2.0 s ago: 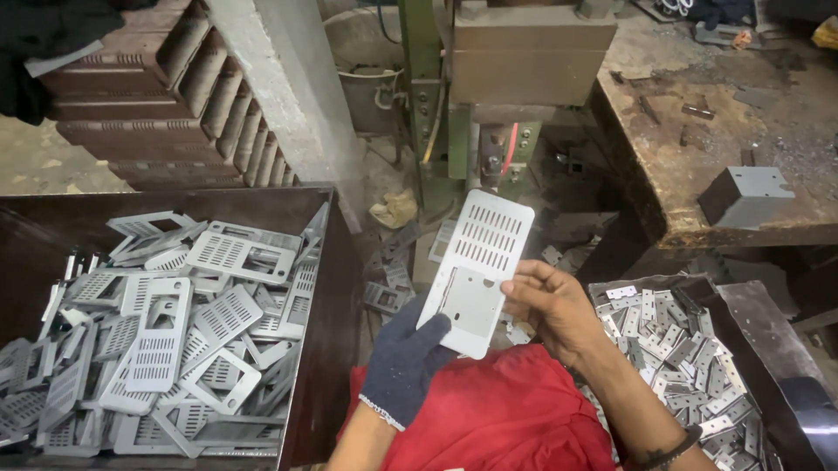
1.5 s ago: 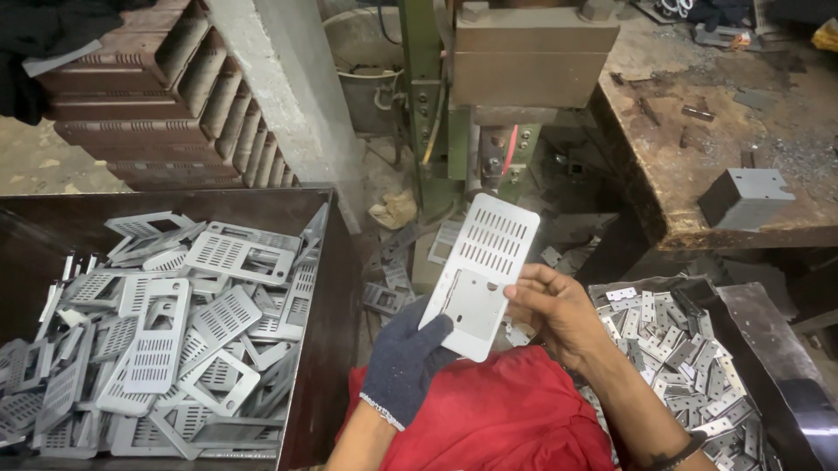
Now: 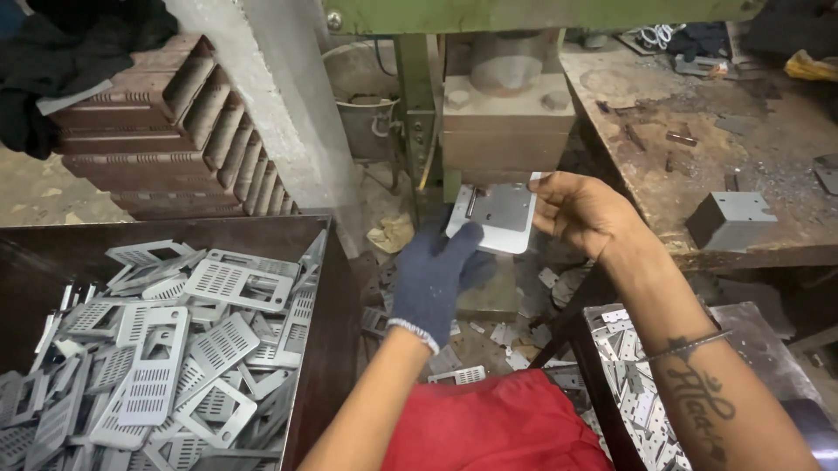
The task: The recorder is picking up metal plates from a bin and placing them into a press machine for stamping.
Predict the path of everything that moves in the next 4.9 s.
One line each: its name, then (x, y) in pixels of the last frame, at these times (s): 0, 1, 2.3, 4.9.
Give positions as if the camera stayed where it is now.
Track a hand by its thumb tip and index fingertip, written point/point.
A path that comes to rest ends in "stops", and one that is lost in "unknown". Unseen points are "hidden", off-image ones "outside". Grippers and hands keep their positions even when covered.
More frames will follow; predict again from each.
gray vented metal plate with attached cover: (496, 209) (495, 196) (499, 184) hidden
left hand: (470, 229)/(473, 215) (469, 219)/(466, 197) (467, 215)/(467, 192) (188, 339)/(166, 314)
right hand: (541, 186)/(538, 179) (541, 174)/(538, 165) (534, 164)/(529, 162) unknown

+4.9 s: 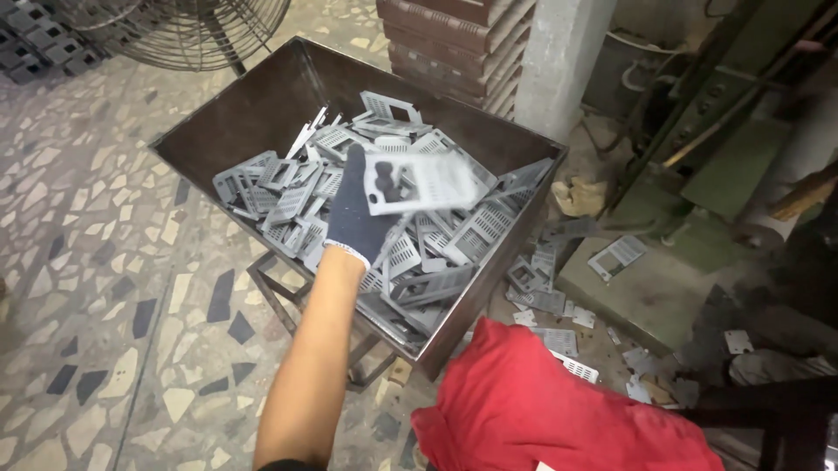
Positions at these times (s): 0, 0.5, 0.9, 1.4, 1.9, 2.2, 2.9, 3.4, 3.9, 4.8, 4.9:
gray vented metal plate with window: (419, 182) (636, 300) (665, 320) (687, 363) (622, 310) (635, 298) (695, 329) (697, 322) (698, 278) (723, 257) (733, 251)
small metal hinge: hidden hidden hidden hidden hidden hidden (702, 376) (698, 371) (721, 318) (753, 304) (766, 297)
left hand: (409, 199)/(401, 170) (631, 380)/(617, 357) (650, 405)/(644, 329) (653, 355)/(664, 342) (609, 332)/(620, 302) (615, 327)/(626, 300) (668, 363)/(677, 337) (668, 353)/(675, 329) (670, 304)/(678, 277) (684, 283)/(696, 266) (694, 277)/(704, 263)

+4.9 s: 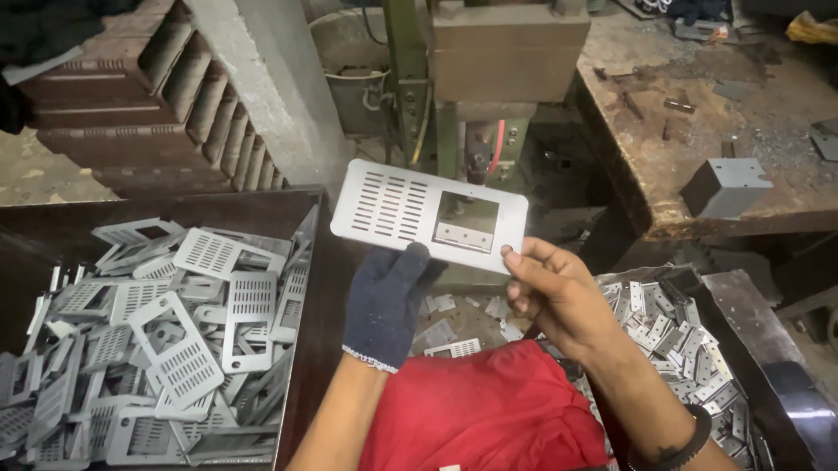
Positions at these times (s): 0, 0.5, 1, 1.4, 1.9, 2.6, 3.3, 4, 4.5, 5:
gray vented metal plate with window: (428, 217) (462, 132) (462, 137) (475, 139) (479, 144) (455, 132) (398, 153) (438, 226) (469, 283) (496, 263)
small metal hinge: (463, 237) (483, 148) (487, 150) (490, 152) hidden hidden hidden hidden (450, 304) hidden
square gray metal cover: hidden hidden hidden hidden hidden hidden (760, 169) (757, 164) (513, 256) (498, 285)
left hand: (416, 250)/(420, 234) (444, 149)/(444, 146) (436, 149)/(447, 148) (427, 131)/(436, 135) (429, 126)/(445, 155) (407, 122)/(412, 131) (371, 159)/(385, 145) unknown
right hand: (511, 256)/(505, 257) (531, 160)/(541, 171) (527, 162)/(534, 173) (531, 163)/(536, 172) (536, 172)/(538, 180) (500, 162)/(511, 168) (737, 183)/(766, 187) (734, 181)/(799, 171) (522, 285)/(545, 227) (505, 322)/(520, 265)

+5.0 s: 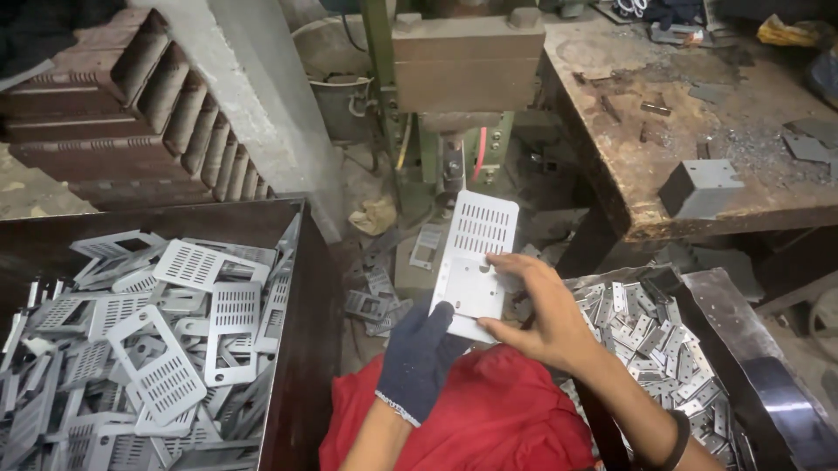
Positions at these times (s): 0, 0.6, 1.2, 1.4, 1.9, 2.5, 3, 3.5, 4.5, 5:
gray vented metal plate with window: (474, 266) (473, 268) (478, 270) (478, 267) (478, 266) (478, 267) (475, 268) (478, 265) (508, 202) (470, 180)
square gray metal cover: (475, 288) (474, 292) (475, 294) (474, 291) (473, 289) (472, 290) (470, 292) (473, 287) (497, 225) (470, 187)
left hand: (442, 308)/(455, 300) (443, 310)/(454, 298) (440, 307)/(455, 297) (438, 306)/(453, 295) (439, 303)/(451, 296) (438, 304)/(452, 298) (438, 303)/(450, 297) (441, 301)/(454, 293) (462, 240)/(468, 237) (434, 193)/(446, 185)
right hand: (484, 324)/(497, 267) (487, 324)/(505, 269) (512, 274)/(506, 261) (511, 271)/(505, 258) (513, 269)/(506, 256) (512, 269)/(506, 258) (506, 272)/(503, 259) (508, 264)/(505, 251) (542, 204)/(542, 193) (509, 161)/(505, 157)

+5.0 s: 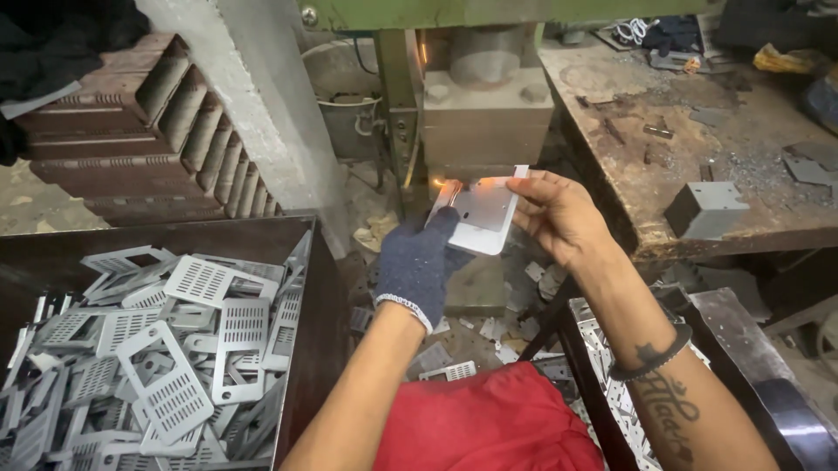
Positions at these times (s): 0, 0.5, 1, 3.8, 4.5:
gray vented metal plate with window: (242, 349) (242, 349) (242, 349) (207, 310) (435, 308)
left hand: (448, 212)/(459, 205) (447, 218)/(455, 218) (452, 210)/(456, 198) (192, 340)/(192, 308) (437, 340)/(434, 310)
right hand: (519, 182)/(516, 179) (524, 174)/(521, 169) (524, 167)/(530, 166) (593, 354)/(594, 334) (655, 339)/(656, 337)

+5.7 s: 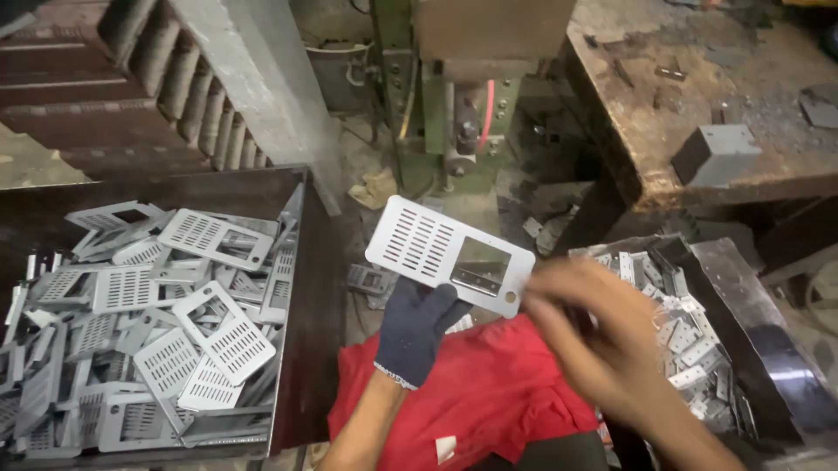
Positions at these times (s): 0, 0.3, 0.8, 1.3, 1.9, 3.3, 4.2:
gray vented metal plate with window: (449, 256) (430, 232) (429, 224) (427, 219) (438, 202) (450, 111) (448, 110)
small metal hinge: (475, 280) (458, 254) (457, 245) (456, 240) (472, 226) (479, 127) (486, 126)
left hand: (447, 287)/(442, 259) (431, 263)/(423, 233) (426, 257)/(416, 225) (426, 251)/(411, 214) (435, 234)/(435, 208) (424, 134)/(434, 142) (395, 126)/(404, 120)
right hand: (520, 310)/(524, 271) (596, 356)/(608, 300) (630, 246)/(644, 210) (678, 303)/(684, 263) (517, 247)/(509, 242) (531, 145)/(534, 151) (524, 129)/(523, 131)

